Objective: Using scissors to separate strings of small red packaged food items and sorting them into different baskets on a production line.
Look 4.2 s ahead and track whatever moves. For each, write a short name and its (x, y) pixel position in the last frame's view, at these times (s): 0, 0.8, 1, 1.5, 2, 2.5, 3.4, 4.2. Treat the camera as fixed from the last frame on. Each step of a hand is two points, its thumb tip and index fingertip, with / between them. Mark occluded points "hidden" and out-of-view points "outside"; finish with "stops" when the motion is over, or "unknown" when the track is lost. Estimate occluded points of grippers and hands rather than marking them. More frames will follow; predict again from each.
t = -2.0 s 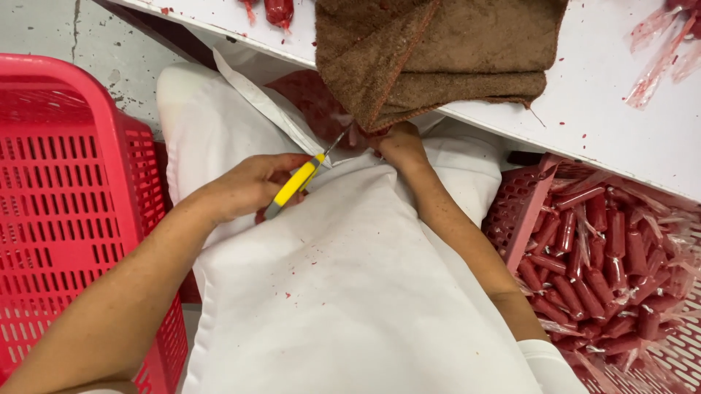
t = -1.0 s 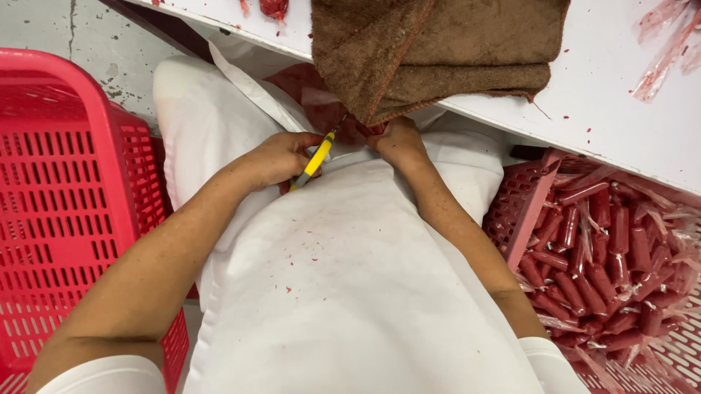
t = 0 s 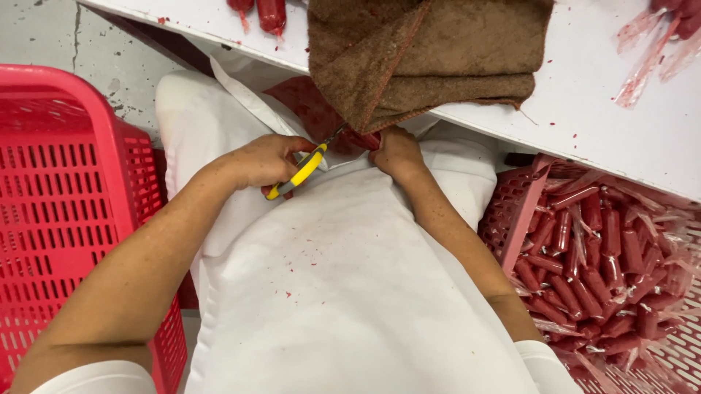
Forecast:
yellow-handled scissors: (313, 159) (305, 146) (307, 154) (304, 143) (269, 141) (281, 121) (277, 128) (278, 135)
bunch of red sausages: (366, 139) outside hidden hidden hidden hidden hidden hidden
left hand: (302, 180)/(319, 155) (305, 164)/(314, 138) (307, 164)/(313, 133) (306, 157)/(307, 123) (278, 151)/(276, 128) (288, 131)/(280, 107) (289, 132)/(284, 130) (290, 129)/(289, 134)
right hand: (373, 149)/(379, 148) outside unknown

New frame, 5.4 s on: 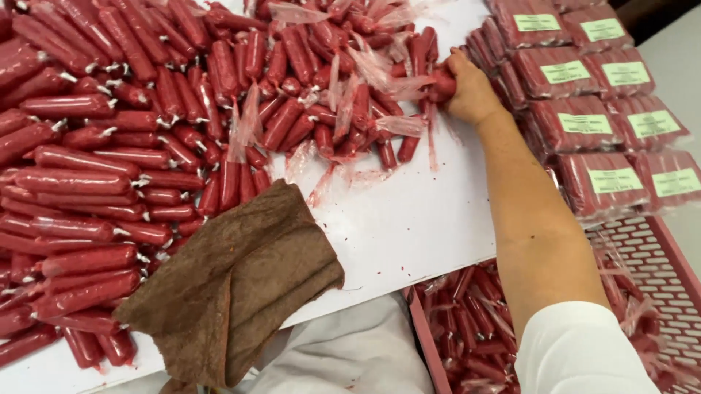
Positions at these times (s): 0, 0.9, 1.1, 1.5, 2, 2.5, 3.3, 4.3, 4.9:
yellow-handled scissors: hidden outside outside outside outside outside outside outside (226, 386)
bunch of red sausages: (441, 85) (294, 343) (285, 345) (261, 363) (264, 353) (259, 346) (260, 342) (205, 250) hidden
right hand: (440, 102)/(437, 66) (280, 358)/(284, 340) (267, 355)/(270, 335) (246, 379)/(248, 358) (257, 369)/(259, 343) (268, 361)/(271, 350) (269, 359)/(275, 350) (190, 251)/(194, 211) outside

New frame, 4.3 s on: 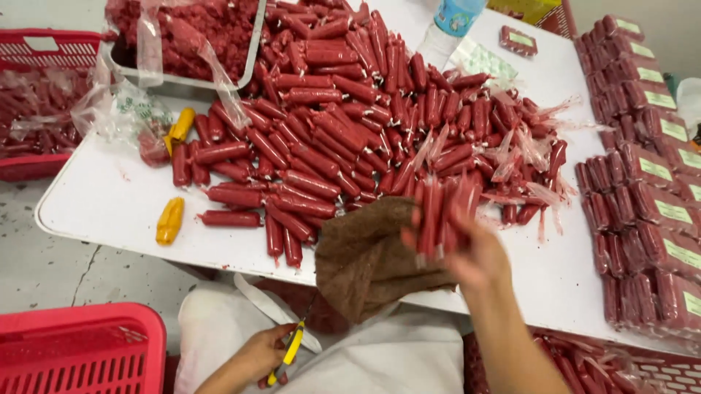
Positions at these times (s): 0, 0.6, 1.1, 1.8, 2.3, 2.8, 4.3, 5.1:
yellow-handled scissors: (297, 337) (353, 331) (418, 324) (454, 358) (424, 260) (410, 245) (415, 244) (415, 247)
bunch of red sausages: hidden hidden hidden hidden hidden (594, 178) (595, 250) (586, 261)
right hand: (449, 208)/(439, 188) (371, 100)/(388, 51) (457, 336)/(453, 311) (485, 339)/(465, 319) (603, 177)/(603, 175) (593, 183)/(600, 181) (587, 247)/(580, 242) (574, 263)/(586, 253)

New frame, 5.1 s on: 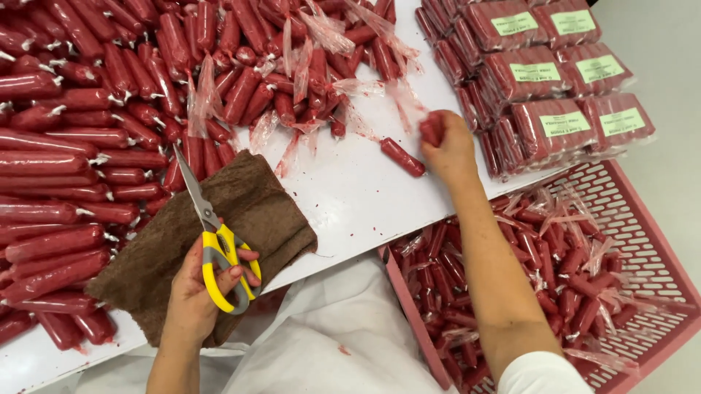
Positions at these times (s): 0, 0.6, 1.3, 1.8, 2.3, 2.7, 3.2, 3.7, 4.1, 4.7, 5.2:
yellow-handled scissors: (215, 235) (212, 233) (201, 247) outside outside outside outside outside outside outside outside
bunch of red sausages: (432, 130) (393, 64) (390, 152) (284, 327) (260, 326) (256, 331) (257, 334) (257, 333) (253, 333) (255, 328) (262, 326)
left hand: (239, 270)/(223, 224) (235, 268)/(219, 220) (229, 285)/(202, 236) outside outside outside outside outside/(208, 393) outside outside/(217, 386) outside/(217, 390)
right hand: (420, 140)/(430, 121) (401, 68)/(393, 60) (391, 166)/(393, 148) (278, 346)/(281, 327) (253, 338)/(260, 323) (253, 347)/(263, 329) (262, 357)/(255, 333) (265, 356)/(257, 334) (259, 356)/(252, 333) (264, 348)/(258, 327) (271, 346)/(262, 326)

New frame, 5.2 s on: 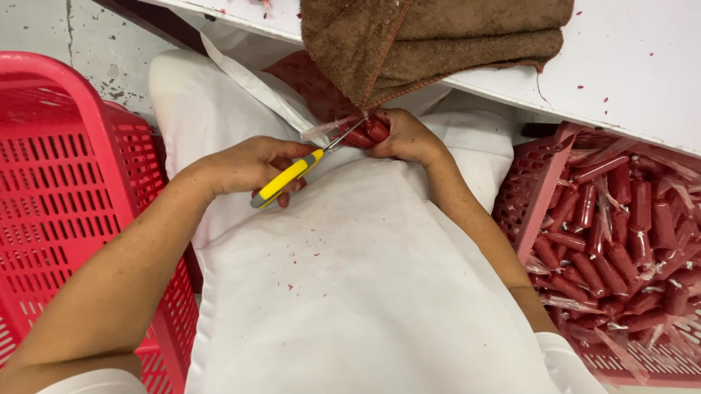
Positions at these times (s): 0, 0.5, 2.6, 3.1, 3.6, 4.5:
yellow-handled scissors: (308, 162) (304, 152) hidden hidden hidden (289, 119)
bunch of red sausages: (367, 130) (375, 116) hidden hidden hidden hidden
right hand: (367, 155)/(365, 131) (371, 135)/(378, 119) unknown

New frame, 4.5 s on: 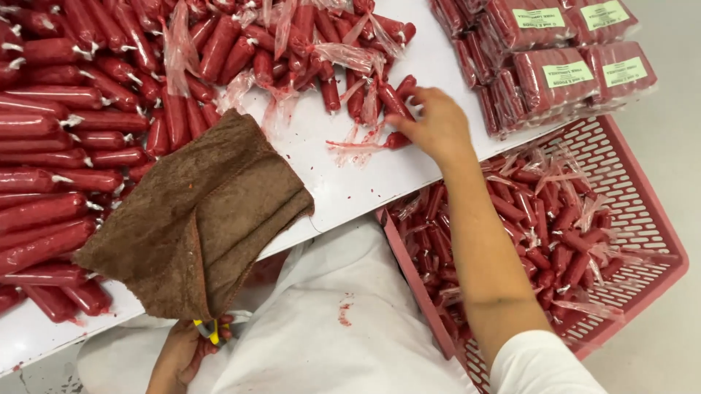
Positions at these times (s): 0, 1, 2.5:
bunch of red sausages: (396, 101) (434, 122) (454, 122)
left hand: (212, 319)/(225, 321) (214, 321)/(227, 321) (208, 325)/(196, 323)
right hand: (393, 113)/(410, 92) (415, 138)/(421, 108) (424, 125)/(446, 104)

